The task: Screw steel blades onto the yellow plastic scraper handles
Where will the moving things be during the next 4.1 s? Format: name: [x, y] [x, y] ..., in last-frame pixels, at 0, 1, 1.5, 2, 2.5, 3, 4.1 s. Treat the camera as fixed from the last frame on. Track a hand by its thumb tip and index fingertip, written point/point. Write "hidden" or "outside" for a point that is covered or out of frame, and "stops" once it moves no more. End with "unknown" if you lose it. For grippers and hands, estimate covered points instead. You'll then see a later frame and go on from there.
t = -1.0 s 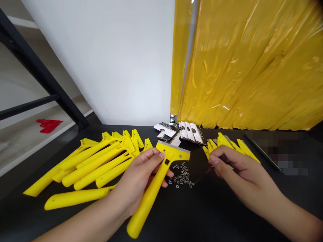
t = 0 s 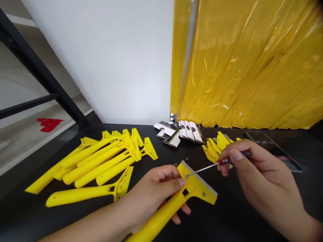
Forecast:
yellow scraper with fitted blade: [169, 210] [165, 205] [159, 202] [154, 198] [152, 198] stops
small dark-handled screwdriver: [222, 162] [215, 177] [209, 176] [206, 173] [203, 169] [202, 167] [202, 171]
small steel screw: [186, 176] [180, 169] [174, 162] [172, 158] [169, 156] stops
left hand: [188, 180]/[187, 184] [184, 171]/[178, 176] [179, 166]/[171, 171] [177, 163]/[168, 167] [172, 160]/[166, 164] [170, 159]/[164, 163] [170, 161]/[167, 165]
right hand: [230, 153]/[225, 158] [222, 186]/[217, 187] [210, 184]/[208, 181] [206, 179]/[205, 174] [203, 175]/[202, 171] [202, 173]/[202, 170] [199, 171]/[201, 179]

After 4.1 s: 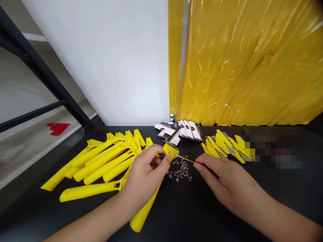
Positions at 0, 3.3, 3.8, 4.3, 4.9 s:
yellow scraper with fitted blade: [153, 194] [306, 157] stops
small dark-handled screwdriver: [199, 165] [232, 146] [230, 142] [225, 143] [215, 145]
yellow plastic scraper handle: [98, 189] [156, 181] [156, 184] [155, 182] [158, 191]
steel blade: hidden hidden hidden [217, 142] [210, 158]
left hand: [170, 157]/[167, 161] [176, 165]/[173, 174] [175, 163]/[172, 172] [175, 164]/[171, 174] [180, 172]/[184, 177]
right hand: [196, 166]/[199, 173] [226, 148]/[231, 148] [225, 143]/[229, 148] [217, 144]/[222, 146] [203, 147]/[211, 157]

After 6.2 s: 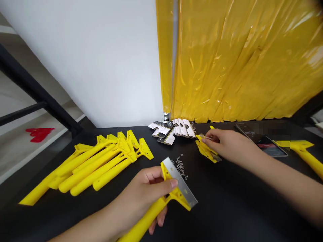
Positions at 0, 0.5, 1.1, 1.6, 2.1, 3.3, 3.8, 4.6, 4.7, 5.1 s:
small dark-handled screwdriver: [212, 139] [217, 140] [215, 139] [214, 141] hidden hidden hidden hidden hidden [196, 163]
yellow plastic scraper handle: [156, 209] [156, 213] [154, 212] [155, 213] [153, 217] [156, 219] [156, 219] [152, 203] [155, 207] [153, 209]
steel blade: [180, 182] [182, 185] [181, 182] [182, 184] [183, 186] [185, 183] [186, 180] [178, 154] [178, 157] [175, 159]
yellow plastic clamp plate: hidden hidden hidden [214, 148] [192, 180] [181, 185] [181, 187] [176, 163] [176, 165] [173, 168]
left hand: [181, 181]/[178, 189] [180, 182]/[178, 189] [180, 181]/[178, 186] [180, 183]/[179, 189] [183, 184]/[182, 188] [181, 178]/[183, 186] [180, 178]/[182, 188] [169, 170]/[160, 140] [172, 169]/[169, 150] [172, 168]/[173, 169]
right hand: [202, 142]/[207, 145] [210, 146]/[210, 141] [209, 146]/[216, 145] [213, 150]/[215, 148] [187, 175]/[198, 178] [176, 189]/[184, 185] [175, 187]/[186, 185] [186, 166]/[189, 173] [186, 165]/[189, 173] [184, 168]/[189, 178]

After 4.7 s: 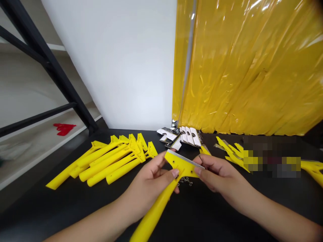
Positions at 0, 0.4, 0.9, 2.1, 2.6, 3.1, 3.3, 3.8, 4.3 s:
small dark-handled screwdriver: hidden [201, 166] [202, 168] [199, 170] [196, 167] [203, 169] [205, 167] [203, 168] [204, 159]
yellow plastic scraper handle: [162, 201] [161, 201] [164, 203] [155, 193] [154, 193] [158, 201] [158, 199] [157, 200] [152, 194]
steel blade: [185, 159] [182, 161] [182, 164] [174, 156] [173, 156] [178, 160] [178, 159] [177, 159] [169, 152]
yellow plastic clamp plate: [183, 167] [180, 169] [180, 171] [171, 163] [171, 163] [176, 168] [176, 167] [175, 167] [167, 160]
left hand: [179, 169]/[177, 153] [180, 168]/[180, 170] [183, 171]/[179, 183] [174, 161]/[171, 176] [173, 160]/[169, 177] [177, 165]/[175, 184] [177, 165]/[175, 181] [178, 166]/[173, 185] [171, 159]/[167, 180]
right hand: [192, 167]/[194, 175] [190, 169]/[193, 180] [190, 172]/[195, 183] [198, 168]/[188, 164] [196, 168]/[192, 167] [190, 169]/[192, 172] [194, 167]/[191, 171] [196, 167]/[191, 172] [198, 155]/[192, 160]

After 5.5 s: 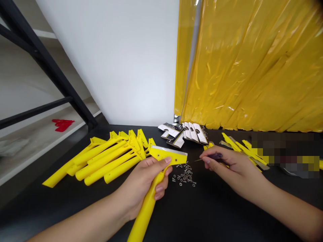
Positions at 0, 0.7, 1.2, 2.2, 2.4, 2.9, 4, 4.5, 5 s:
small dark-handled screwdriver: [208, 157] [208, 156] [208, 155] [209, 151] [207, 149] [205, 151] [218, 156] [216, 163] [215, 163]
steel blade: [170, 151] [170, 151] [170, 152] [170, 153] [170, 152] [169, 152] [172, 155] [176, 159] [175, 157]
yellow plastic clamp plate: [168, 157] [168, 158] [169, 158] [169, 159] [168, 159] [168, 158] [170, 162] [173, 165] [172, 163]
small steel screw: hidden hidden hidden hidden hidden [189, 155] [184, 159] [181, 168] [180, 167]
left hand: [172, 157]/[168, 174] [173, 157]/[170, 174] [174, 157]/[169, 173] [172, 158]/[168, 176] [173, 158]/[168, 174] [173, 158]/[168, 173] [175, 161]/[169, 174] [177, 164]/[171, 181] [177, 164]/[171, 182]
right hand: [204, 159]/[201, 161] [205, 157]/[202, 159] [205, 154]/[204, 157] [209, 142]/[207, 150] [208, 143]/[206, 149] [204, 151]/[201, 152] [223, 157]/[217, 154] [220, 162]/[214, 161] [219, 163]/[213, 161]

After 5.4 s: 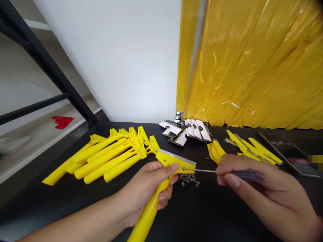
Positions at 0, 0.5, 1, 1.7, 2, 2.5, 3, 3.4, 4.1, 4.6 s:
small dark-handled screwdriver: [223, 173] [218, 179] [212, 178] [210, 185] [207, 178] [205, 171] [201, 172] [203, 179] [203, 179] [212, 152]
yellow plastic scraper handle: [153, 201] [155, 204] [150, 203] [149, 201] [144, 193] [145, 181] [147, 177] [150, 173] [152, 173] [149, 162]
steel blade: [177, 157] [178, 160] [172, 155] [175, 158] [170, 150] [168, 146] [169, 146] [169, 147] [170, 148] [164, 139]
yellow plastic clamp plate: [175, 163] [175, 166] [170, 161] [172, 164] [168, 156] [165, 152] [166, 152] [166, 153] [167, 154] [161, 145]
small steel screw: [183, 169] [184, 173] [177, 168] [180, 169] [176, 161] [172, 156] [173, 156] [173, 156] [174, 155] hidden
left hand: [179, 164]/[173, 180] [183, 169]/[173, 184] [177, 165]/[169, 179] [179, 166]/[167, 180] [174, 162]/[162, 176] [170, 157]/[156, 173] [170, 158]/[156, 174] [170, 160]/[159, 176] [169, 160]/[159, 176] [164, 153]/[162, 147]
right hand: [223, 175]/[220, 174] [214, 186]/[211, 181] [212, 181]/[220, 191] [209, 183]/[219, 196] [209, 182]/[214, 188] [204, 173]/[207, 182] [200, 171]/[201, 190] [199, 182]/[200, 183] [200, 181]/[205, 191] [212, 160]/[206, 162]

